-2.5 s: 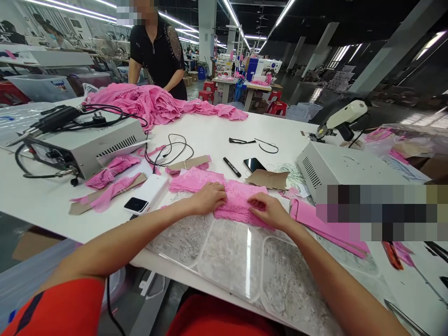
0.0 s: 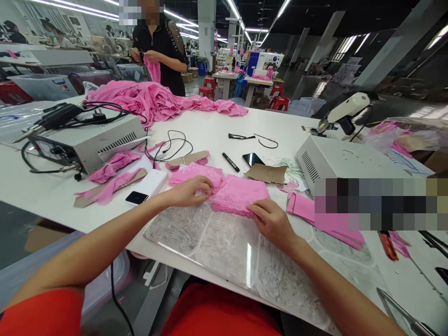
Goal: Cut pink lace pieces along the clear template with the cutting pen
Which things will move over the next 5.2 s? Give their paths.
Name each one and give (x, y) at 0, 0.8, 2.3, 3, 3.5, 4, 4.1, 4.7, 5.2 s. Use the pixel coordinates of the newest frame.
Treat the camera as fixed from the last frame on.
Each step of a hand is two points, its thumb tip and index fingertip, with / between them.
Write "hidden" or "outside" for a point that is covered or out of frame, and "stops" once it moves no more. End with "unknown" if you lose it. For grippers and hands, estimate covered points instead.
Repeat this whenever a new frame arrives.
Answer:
pink lace piece: (237, 196) (201, 234) (201, 234) (201, 234) (199, 247) (279, 227) (301, 247) (323, 267) (351, 275)
pink lace piece: hidden (229, 202) (276, 247) (277, 261) (261, 262) (261, 262) (261, 262) (260, 240) (240, 227)
left hand: (208, 197)/(207, 200) (219, 206)/(220, 205) (239, 246)/(238, 251) (237, 267)/(234, 270) (234, 267)/(232, 265) (213, 254)/(212, 258) (209, 252)/(207, 256) (245, 244)/(248, 240) (295, 279)/(286, 270)
right hand: (255, 210)/(246, 209) (245, 203)/(243, 201) (287, 263)/(276, 260) (230, 224)/(225, 226) (175, 221)/(173, 224) (312, 222)/(311, 222) (335, 246)/(333, 246) (363, 288)/(359, 289) (366, 290)/(364, 298)

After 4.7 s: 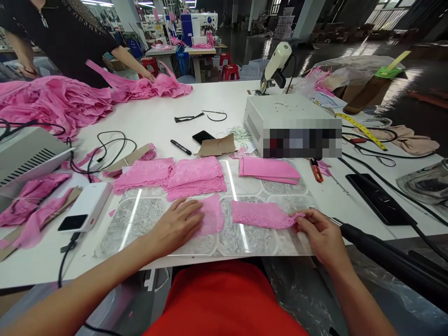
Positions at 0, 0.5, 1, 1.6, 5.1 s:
pink lace piece: (262, 215) (272, 214) (276, 214) (278, 219) (277, 226)
pink lace piece: (204, 216) (187, 221) stops
cardboard-backed bundle of pink fabric: (130, 161) (130, 161) (130, 161) (130, 161) (138, 164)
left hand: (201, 223)/(205, 218) (248, 232)/(241, 229) (253, 240)/(251, 241) (253, 245)/(252, 229) (131, 155)/(129, 153)
right hand: (295, 216)/(295, 218) (297, 217)/(298, 223) (292, 219)/(288, 214) (294, 230)/(289, 214) unknown

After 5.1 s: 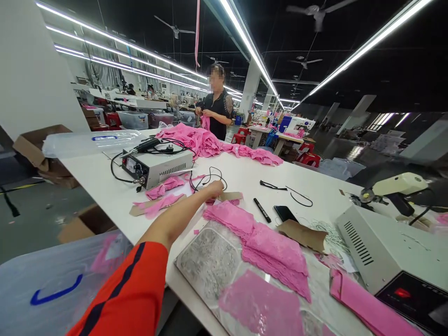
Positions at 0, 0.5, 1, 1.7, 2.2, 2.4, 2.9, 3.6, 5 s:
cardboard-backed bundle of pink fabric: (225, 197) (221, 191) (248, 229) outside outside (308, 333) (309, 334) (308, 332) (291, 308)
left hand: (229, 190)/(227, 187) (229, 183)/(226, 183) (255, 223)/(252, 215) (301, 327)/(305, 302) (305, 321)/(308, 300) (310, 320)/(311, 298) (312, 322)/(310, 297) (313, 320)/(312, 297) (298, 314)/(291, 271)

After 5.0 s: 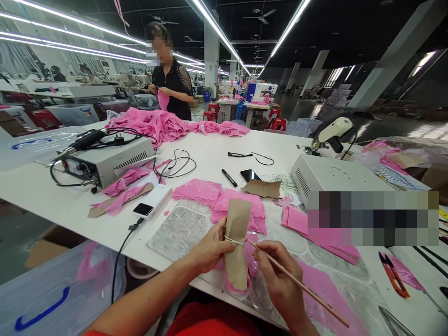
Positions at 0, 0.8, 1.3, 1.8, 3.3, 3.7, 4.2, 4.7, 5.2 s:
cardboard-backed bundle of pink fabric: (237, 245) (238, 245) (238, 243) (238, 245) (190, 164) stops
wooden pencil: (298, 283) (284, 286) (286, 288) (292, 282) (376, 251) (386, 267) (373, 256) stops
right hand: (258, 251)/(255, 252) (240, 257)/(239, 263) (243, 258)/(243, 266) (245, 255)/(245, 266) (376, 232)/(382, 232) (377, 235)/(393, 236) (363, 292)/(355, 285) (259, 277)/(259, 271) (268, 280)/(261, 284)

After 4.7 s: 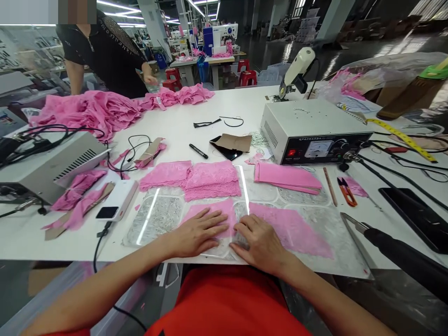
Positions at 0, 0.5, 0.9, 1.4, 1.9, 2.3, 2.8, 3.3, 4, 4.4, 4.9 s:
plain pink mesh piece: hidden hidden hidden (273, 173) (273, 173) (281, 192) (279, 225) (294, 228) (272, 219) (268, 214) (268, 215)
plain pink mesh piece: hidden hidden hidden (274, 172) (274, 172) (282, 191) (280, 224) (297, 227) (275, 217) (272, 213) (272, 214)
left hand: (217, 245)/(232, 227) (215, 249)/(227, 238) (234, 178)/(237, 180) (265, 175)/(263, 170) (269, 164)/(266, 160) (262, 187)/(260, 192) (255, 226)/(255, 234) (281, 231)/(278, 235) (315, 236)/(314, 242) (313, 234)/(313, 244) (314, 232)/(317, 242)
right hand: (235, 237)/(235, 232) (241, 237)/(237, 242) (283, 175)/(280, 173) (285, 176)/(281, 177) (284, 177)/(283, 173) (304, 199)/(296, 197) (313, 244)/(296, 238) (338, 246)/(330, 242) (340, 246)/(332, 245) (336, 244)/(327, 245) (334, 244)/(329, 245)

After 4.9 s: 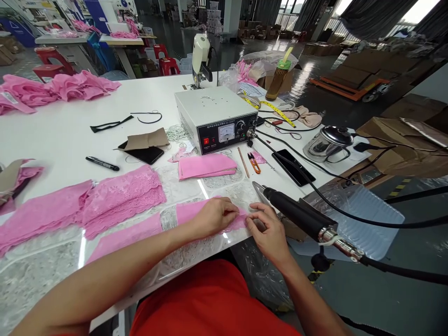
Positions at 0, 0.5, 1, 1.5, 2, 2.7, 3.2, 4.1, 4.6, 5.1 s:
plain pink mesh piece: (199, 214) (215, 221) stops
plain pink mesh piece: (199, 213) (187, 218) (116, 260) (121, 261) (115, 266) (107, 262) stops
left hand: (234, 214)/(238, 221) (189, 195)/(189, 200) (86, 255)/(93, 256) (80, 293)/(90, 286) (69, 306)/(80, 302) (93, 301)/(112, 277) (89, 303)/(110, 279) (83, 304)/(100, 284) (182, 241)/(192, 226) (185, 231)/(195, 217)
right hand: (248, 218)/(246, 220) (247, 224)/(246, 223) (179, 254)/(173, 253) (170, 226)/(171, 223) (161, 223)/(164, 226) (164, 256)/(154, 259) (164, 252)/(159, 257) (177, 247)/(168, 250) (236, 218)/(230, 214) (243, 219)/(235, 214)

